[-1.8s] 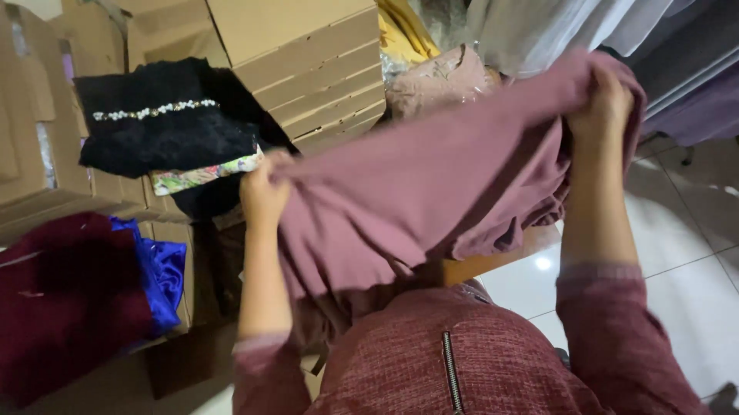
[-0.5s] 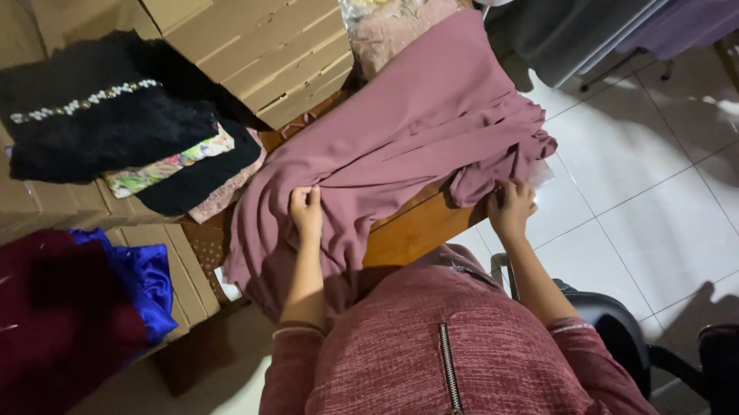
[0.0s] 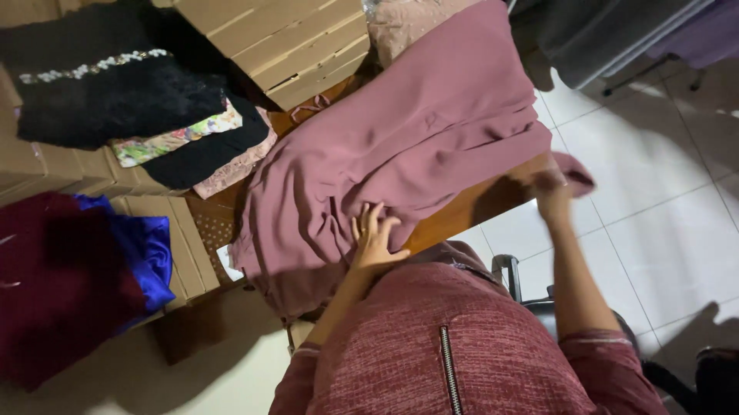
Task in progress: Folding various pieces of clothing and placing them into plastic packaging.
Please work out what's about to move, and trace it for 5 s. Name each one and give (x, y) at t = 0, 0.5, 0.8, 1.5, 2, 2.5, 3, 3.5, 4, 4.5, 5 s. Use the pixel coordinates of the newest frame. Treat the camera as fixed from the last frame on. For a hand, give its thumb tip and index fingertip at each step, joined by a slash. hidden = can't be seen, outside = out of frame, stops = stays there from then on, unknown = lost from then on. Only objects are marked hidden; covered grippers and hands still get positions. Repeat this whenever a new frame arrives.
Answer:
mauve pink dress: (393, 156) (383, 157) (393, 147) (402, 160) (381, 172) (378, 179) (378, 175) (365, 175) (391, 157) (377, 167) (374, 171)
left hand: (406, 248)/(392, 220) (393, 231)/(382, 217) (323, 224)/(328, 209) (354, 203)/(358, 186) (271, 291)/(275, 273) (297, 275)/(319, 253) (275, 281)/(276, 261) (243, 181)/(236, 161) (311, 247)/(275, 233) (306, 245)/(275, 217) (366, 239)/(343, 204)
right hand: (539, 175)/(529, 168) (508, 133)/(494, 127) (585, 139)/(572, 138) (461, 170)/(472, 145) (460, 187)/(466, 168) (356, 259)/(353, 242) (390, 227)/(378, 216) (431, 160)/(440, 143) (415, 207)/(420, 185) (458, 191)/(445, 176) (508, 151)/(500, 142)

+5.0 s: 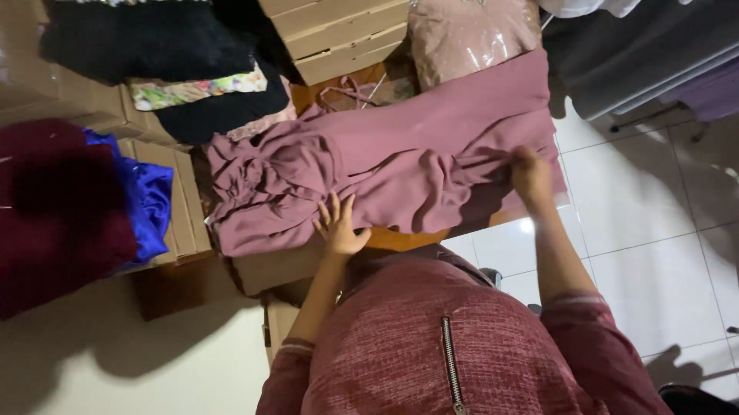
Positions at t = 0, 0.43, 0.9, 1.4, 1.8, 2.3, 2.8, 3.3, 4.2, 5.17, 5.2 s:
mauve pink dress: (387, 165) (386, 155) (380, 157) (403, 160) (388, 162) (394, 162) (397, 169) (400, 175) (416, 170) (440, 166) (442, 166)
left hand: (370, 232)/(352, 194) (380, 231)/(363, 197) (353, 224)/(346, 216) (316, 238)/(306, 228) (302, 244)/(271, 240) (295, 249)/(280, 245) (284, 265)/(286, 252) (313, 252)/(302, 237) (300, 243)/(286, 236) (382, 211)/(360, 180) (382, 212)/(359, 180)
right hand: (520, 162)/(514, 152) (578, 118)/(581, 105) (530, 176)/(526, 176) (411, 146)/(409, 140) (300, 170)/(289, 142) (437, 111)/(413, 107) (463, 122)/(447, 115) (487, 124)/(474, 114) (524, 207)/(526, 199) (619, 167)/(615, 167) (611, 178)/(608, 177)

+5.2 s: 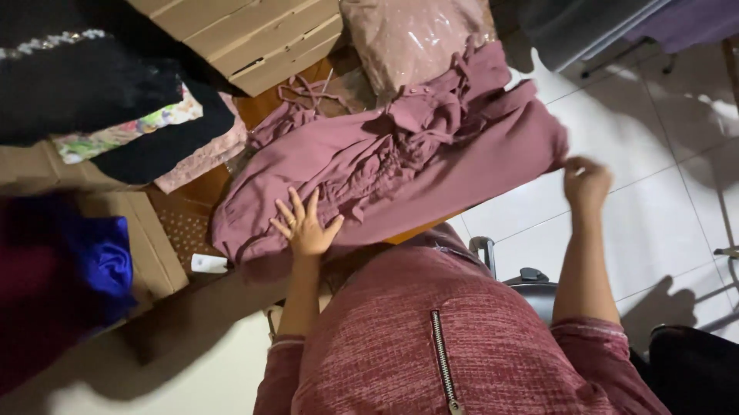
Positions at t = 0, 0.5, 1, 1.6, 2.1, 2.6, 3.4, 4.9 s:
mauve pink dress: (398, 165) (393, 173) (387, 184) (387, 179) (382, 179) (380, 180) (383, 187) (363, 194)
left hand: (343, 219)/(315, 189) (340, 231)/(309, 197) (354, 232)/(343, 201) (347, 241)/(334, 207) (345, 240)/(333, 208) (356, 163)/(353, 121) (304, 217)/(304, 201) (228, 215)/(233, 189)
right hand: (572, 159)/(570, 158) (494, 133)/(494, 118) (435, 141)/(442, 115) (501, 153)/(523, 136) (496, 156)/(508, 154) (456, 113)/(445, 96) (543, 171)/(542, 163) (374, 150)/(369, 139)

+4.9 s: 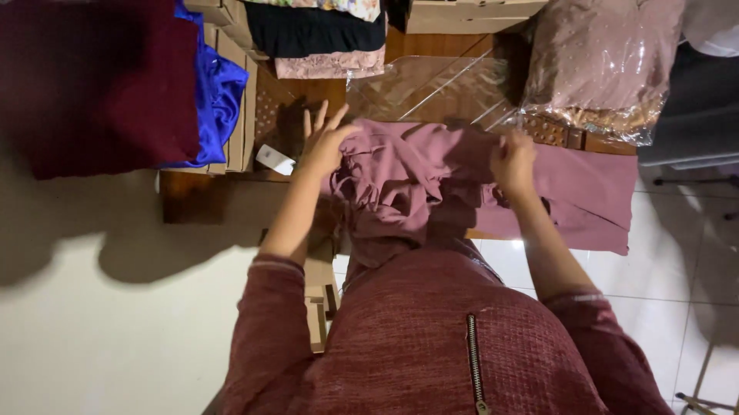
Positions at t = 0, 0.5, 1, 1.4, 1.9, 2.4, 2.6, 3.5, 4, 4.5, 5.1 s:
mauve pink dress: (468, 184) (463, 180) (478, 171) (500, 170) (506, 174) (507, 173) (510, 172) (506, 164) (520, 166) (582, 185) (557, 194)
left hand: (335, 144)/(355, 122) (325, 117)/(331, 101) (359, 126)/(375, 134) (371, 144)/(374, 139) (382, 149)/(378, 136) (386, 146)/(378, 136) (384, 146)/(376, 133) (373, 156)/(356, 132) (402, 197)/(371, 157) (502, 223)/(513, 202) (496, 175)/(468, 146)
right hand: (493, 148)/(494, 136) (470, 163)/(478, 146) (418, 227)/(397, 212) (531, 179)/(524, 176) (546, 171)/(553, 173) (555, 157)/(566, 160) (531, 153)/(551, 137) (401, 178)/(416, 137) (416, 139)/(406, 143) (602, 201)/(587, 181) (620, 206)/(604, 190)

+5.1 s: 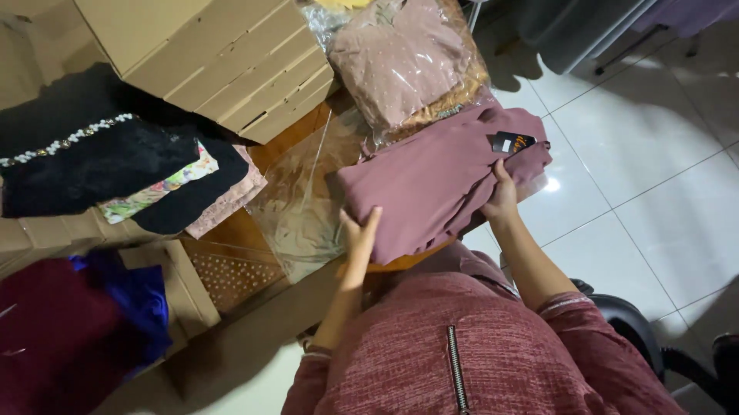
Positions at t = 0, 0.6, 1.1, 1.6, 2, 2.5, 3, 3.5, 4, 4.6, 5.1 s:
mauve pink dress: (439, 184) (381, 191) (387, 188) (411, 184) (403, 196) (415, 172) (416, 172) (408, 176) (399, 188) (393, 200) (395, 186)
left hand: (376, 207)/(342, 198) (263, 259)/(242, 250) (295, 247)/(256, 230) (359, 225)/(339, 199) (299, 228)/(262, 231) (307, 226)/(279, 228) (310, 228)/(291, 224) (282, 239)/(259, 237) (377, 256)/(366, 218) (383, 250)/(376, 212) (272, 245)/(243, 243)
right hand: (498, 158)/(481, 151) (367, 187)/(355, 185) (400, 179)/(394, 180) (506, 151)/(498, 144) (532, 161)/(554, 156) (425, 207)/(427, 214) (433, 196)/(431, 199) (450, 192)/(455, 196) (483, 152)/(516, 146) (506, 150)/(530, 135) (371, 220)/(367, 191)

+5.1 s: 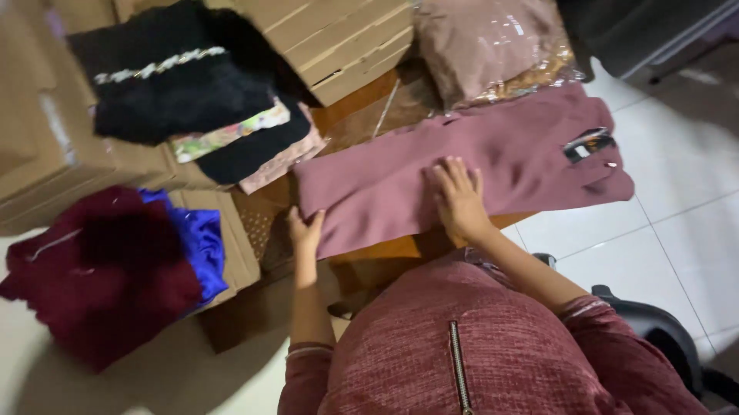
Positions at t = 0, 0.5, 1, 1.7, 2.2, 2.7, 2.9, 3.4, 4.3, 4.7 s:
mauve pink dress: (462, 171) (491, 163) (491, 173) (428, 181) (424, 190) (422, 185) (422, 185) (420, 190) (442, 191) (461, 203)
left hand: (321, 211)/(292, 205) (409, 191)/(399, 167) (412, 193)/(390, 176) (450, 229)/(449, 198) (368, 212)/(370, 192) (358, 193)/(360, 192) (388, 204)/(360, 192) (411, 244)/(392, 236) (387, 220)/(394, 190) (418, 219)/(414, 188)
right hand: (435, 200)/(437, 170) (443, 163)/(410, 161) (493, 168)/(504, 143) (483, 162)/(470, 169) (444, 213)/(446, 212) (445, 215)/(450, 225) (443, 222)/(467, 245) (445, 186)/(473, 174) (519, 174)/(478, 164) (523, 176)/(496, 174)

